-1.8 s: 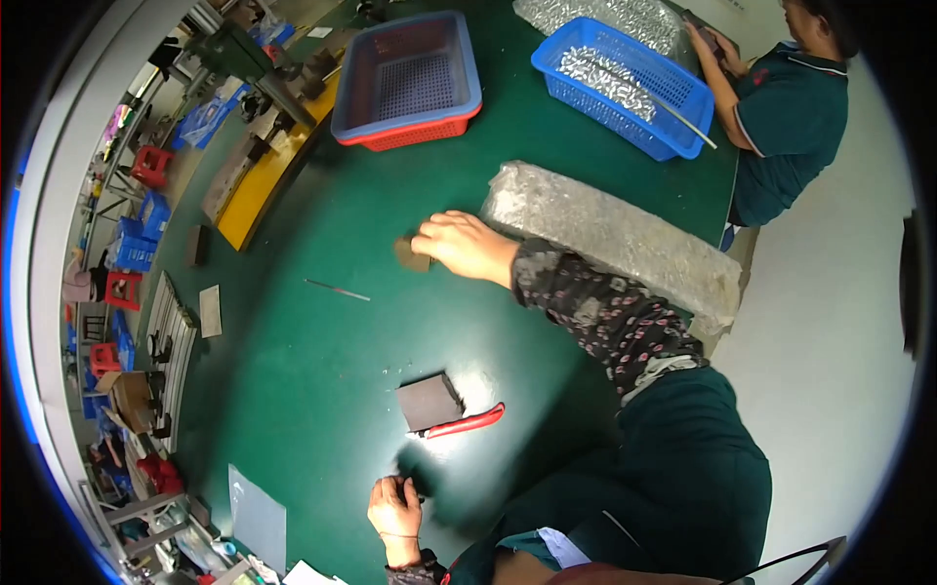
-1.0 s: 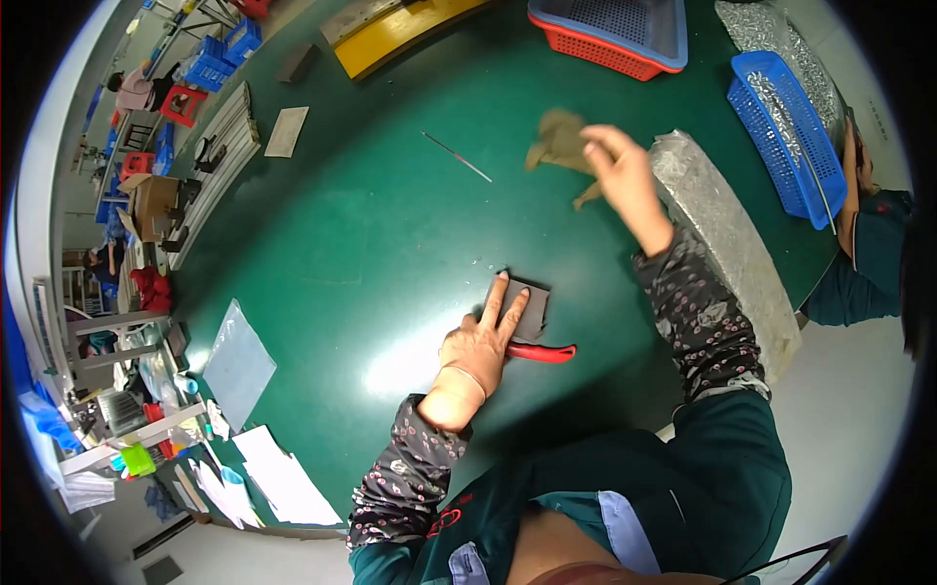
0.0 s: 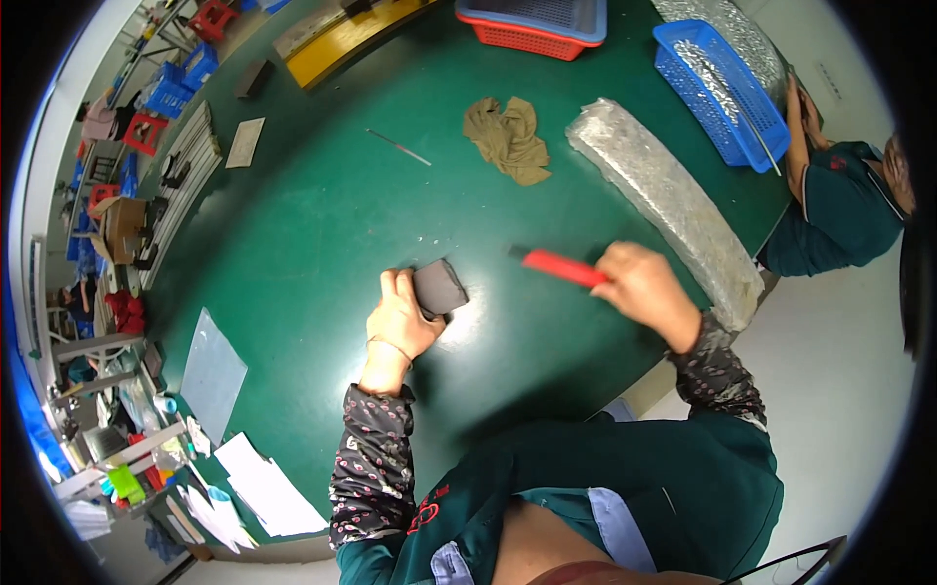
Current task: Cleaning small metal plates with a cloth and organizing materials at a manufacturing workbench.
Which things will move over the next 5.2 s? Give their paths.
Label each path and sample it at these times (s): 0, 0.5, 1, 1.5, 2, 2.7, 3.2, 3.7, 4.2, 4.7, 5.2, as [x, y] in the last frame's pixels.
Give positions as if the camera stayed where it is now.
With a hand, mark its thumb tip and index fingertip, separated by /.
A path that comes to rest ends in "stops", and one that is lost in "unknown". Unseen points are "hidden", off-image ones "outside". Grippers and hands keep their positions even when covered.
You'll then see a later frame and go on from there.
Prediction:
olive green cloth: [507, 139] [507, 139] [507, 139] [497, 119] [493, 94] [372, 54] [386, 159] [349, 322] [537, 190] [679, 262] [414, 332]
red utility knife: [565, 268] [656, 172] [665, 185] [673, 196] stops
stack of gray sandpaper sheets: [438, 288] [458, 283] [639, 169] [668, 170] stops
bunch of dark sandpaper scraps: hidden [438, 317] [469, 326] [315, 372] [317, 363] [323, 369] [312, 363] [321, 356] [329, 476] [325, 455] [328, 471]
left hand: [437, 318]/[408, 272] [456, 318]/[422, 274] [476, 338]/[447, 291] [316, 373]/[300, 367] [322, 365]/[312, 360] [329, 375]/[319, 368] [320, 366]/[311, 362] [324, 361]/[319, 356] [327, 480]/[324, 470] [323, 460]/[320, 451] [329, 478]/[325, 471]
right hand: [603, 292]/[611, 276] [637, 233]/[655, 202] [616, 211]/[650, 140] [491, 150]/[491, 116] [511, 103]/[504, 81] [383, 72]/[373, 64] [418, 153]/[395, 144] [380, 302]/[350, 296] [521, 230]/[538, 222] [680, 288]/[691, 271] [434, 300]/[411, 286]

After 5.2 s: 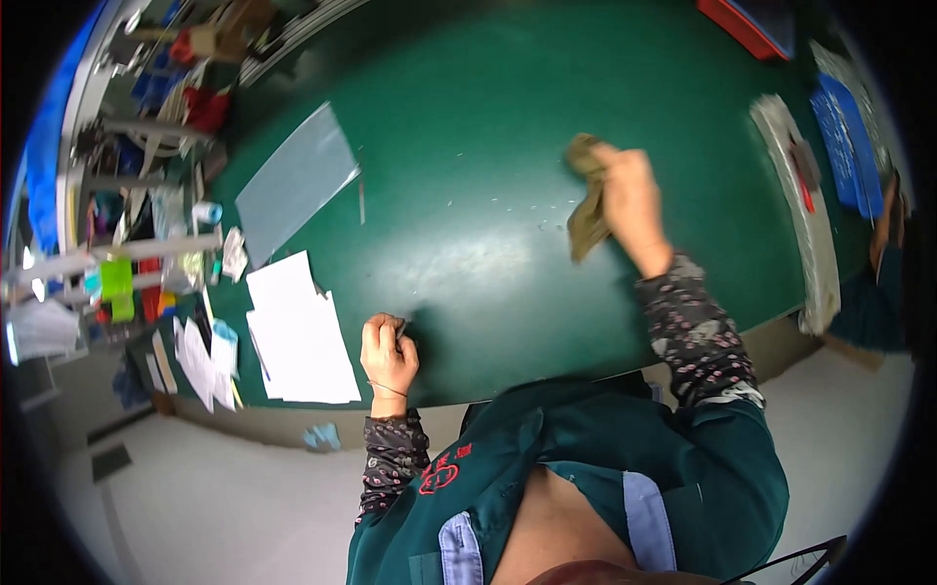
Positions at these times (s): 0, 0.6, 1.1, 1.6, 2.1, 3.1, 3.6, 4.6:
olive green cloth: [589, 193] [462, 179] [460, 186] stops
bunch of dark sandpaper scraps: [400, 329] [303, 390] [280, 370] hidden hidden [269, 384] [280, 389] [299, 398]
stack of printed paper forms: [300, 333] [300, 333] [304, 334] [312, 332] [312, 348] [382, 177] [670, 148] [670, 159]
dark pen: hidden [256, 355] [264, 349] [271, 359] [265, 365] [233, 383] [248, 356] [266, 379]
left hand: [395, 339]/[396, 328] [308, 395]/[298, 389] [287, 367]/[274, 368] [293, 371]/[292, 377] [290, 379]/[287, 377] [247, 377]/[249, 374] [270, 367]/[268, 365] [289, 388]/[286, 386]
right hand: [621, 170]/[608, 147] [481, 178]/[454, 166] [342, 296]/[358, 289] [354, 320]/[362, 308] [324, 299]/[306, 292] [450, 154]/[451, 124] [696, 172]/[700, 166] [350, 144]/[362, 118]

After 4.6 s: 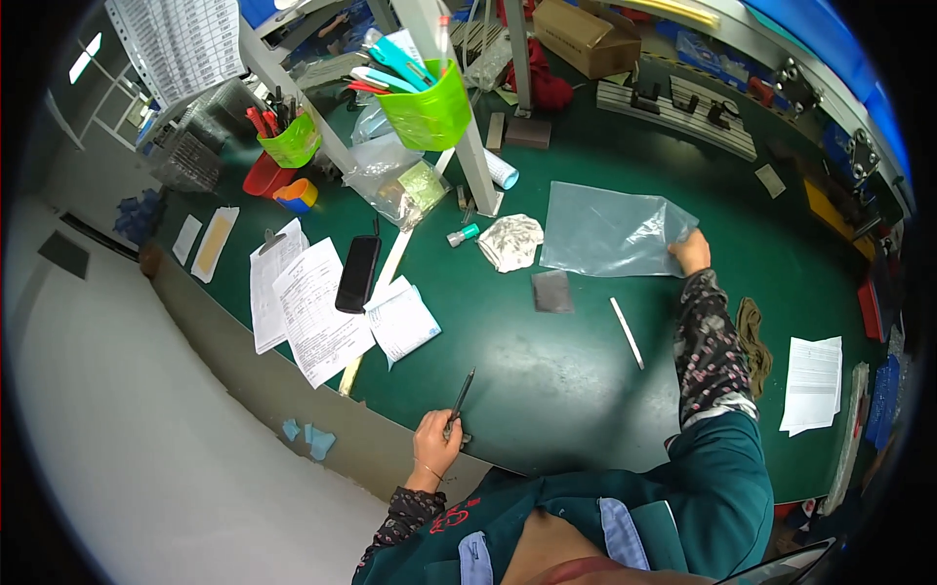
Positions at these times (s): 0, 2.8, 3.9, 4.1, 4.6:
dark pen: [460, 401] [503, 396] [496, 325] stops
blue and white cylindrical container: [499, 170] [499, 170] [495, 159] [464, 143] [441, 152]
left hand: [454, 421]/[451, 417] [484, 421]/[480, 414] [482, 348]/[480, 341] stops
right hand: [668, 248]/[688, 238] [698, 241]/[693, 222] [516, 177]/[517, 152] [487, 150]/[481, 127] [456, 160]/[442, 138]

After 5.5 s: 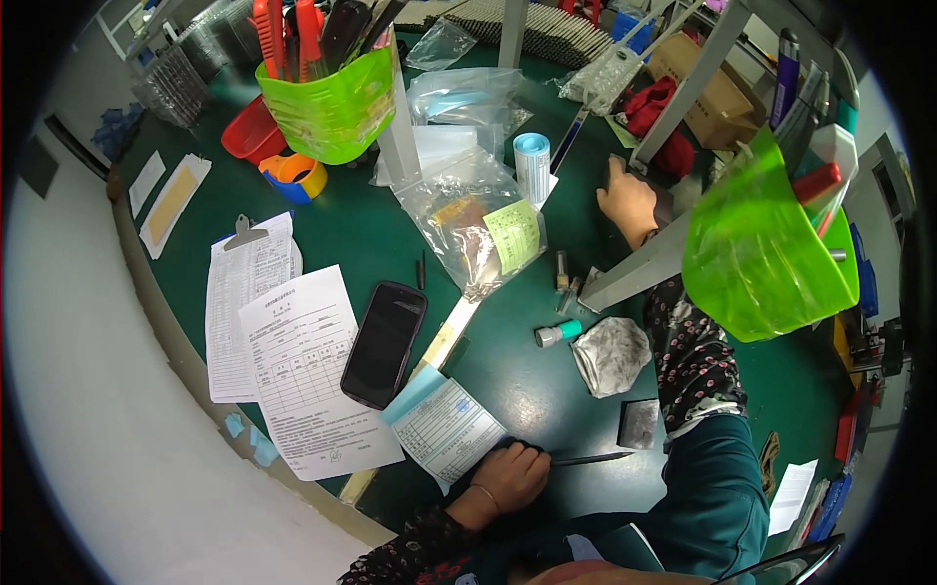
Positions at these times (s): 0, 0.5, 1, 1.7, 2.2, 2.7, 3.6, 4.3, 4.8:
dark pen: [587, 459] [588, 465] [581, 456] [587, 452] [590, 454] [591, 454] [366, 437] [478, 362] [554, 305]
dark brown block: [660, 203] [662, 195] [663, 184] [663, 184] [663, 184] [663, 184] hidden hidden hidden
narrow tan sharpening stone: [618, 164] [629, 172] [636, 185] stops
small bottle with teal cap: [558, 333] [558, 333] [558, 333] [558, 333] [551, 339] [532, 289] [535, 281] stops
small clear tube: [568, 297] [568, 297] [568, 297] [568, 297] [568, 297] [568, 297] [568, 297] [568, 297] [570, 334]
stained white rag: [611, 355] [611, 355] [611, 355] [611, 355] [611, 355] [611, 355] [611, 355] [644, 339] [643, 323]
left hand: [544, 470]/[544, 462] [545, 475]/[545, 467] [539, 467]/[538, 461] [545, 462]/[541, 459] [544, 462]/[540, 460] [547, 464]/[545, 458] [401, 463]/[404, 453] [528, 467]/[518, 456] [557, 343]/[548, 340]
right hand: [600, 194]/[615, 162] [649, 198]/[649, 179] [642, 295]/[642, 291] [547, 276]/[535, 256] [568, 342]/[559, 327] [540, 284]/[529, 264] [609, 362]/[587, 377] [651, 355]/[650, 343] [649, 336]/[651, 323]

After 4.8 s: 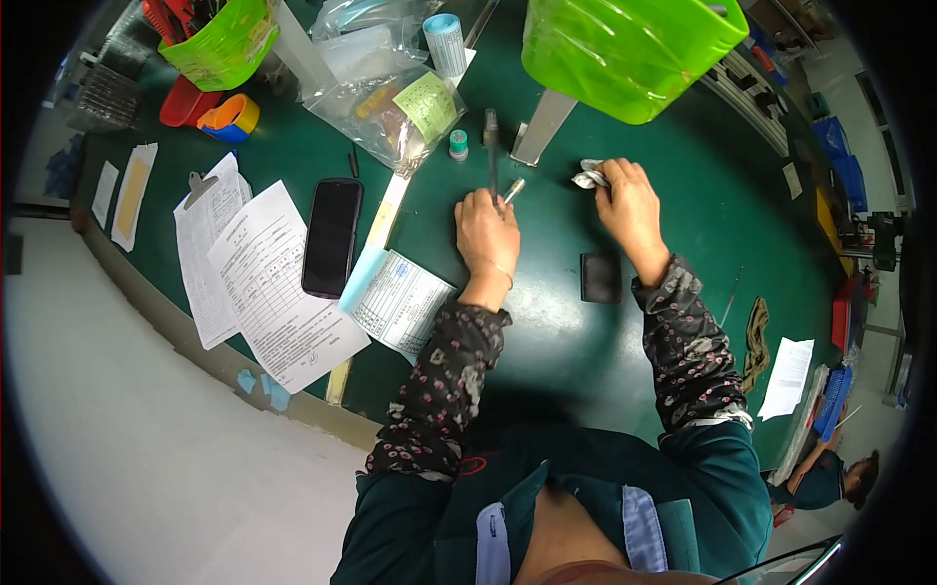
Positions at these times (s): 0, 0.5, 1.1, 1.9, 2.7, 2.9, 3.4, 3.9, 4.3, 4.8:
dark pen: [493, 168] [455, 353] [480, 381] [475, 379] [492, 381] [497, 381] [511, 380] [488, 375] [479, 370] [480, 380]
small clear tube: [511, 192] [501, 346] [507, 351] [503, 350] [513, 349] [517, 347] [522, 351] [511, 346] stops
stained white rag: [590, 174] [616, 199] stops
left hand: [505, 205]/[494, 203] [499, 361]/[485, 365] [502, 365]/[488, 370] [497, 364]/[487, 369] [507, 363]/[494, 367] [507, 362]/[494, 367] [513, 366]/[503, 370] [505, 360]/[492, 364] [499, 360]/[487, 365] [498, 362]/[488, 367]
right hand: [600, 188]/[600, 174] [539, 176]/[535, 167] [560, 221]/[565, 212] [608, 247]/[608, 240] [515, 216]/[521, 212] [499, 213]/[504, 208] [431, 211]/[433, 204] [629, 257]/[630, 258] [603, 267]/[605, 259] [617, 260]/[622, 255]

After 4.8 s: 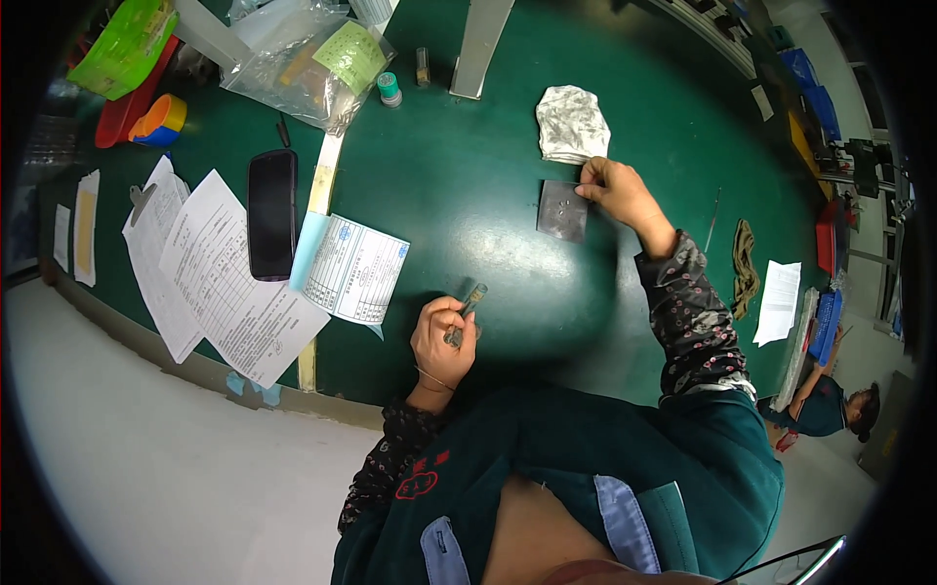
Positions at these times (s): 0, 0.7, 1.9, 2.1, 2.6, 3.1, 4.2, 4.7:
dark pen: [452, 338] hidden [459, 340] [462, 338] [476, 338] [494, 350] [491, 335] [490, 345]
small clear vial with brown contents: [422, 67] [422, 67] [422, 67] [422, 67] [422, 67] [434, 70] [417, 110] [417, 110]
small clear tube: [473, 298] hidden [475, 305] [478, 302] [483, 302] stops
stained white rag: [572, 124] [572, 124] [559, 118] [432, 100] [534, 73] [502, 79] stops
dark gray square sheet: [562, 209] [459, 178] [417, 174] stops
right hand: [583, 189]/[588, 183] [489, 160]/[492, 159] [569, 133]/[561, 109] [455, 135]/[436, 109] [570, 106]/[555, 90] [456, 72]/[432, 63] [453, 117]/[444, 92] [572, 109]/[556, 80]

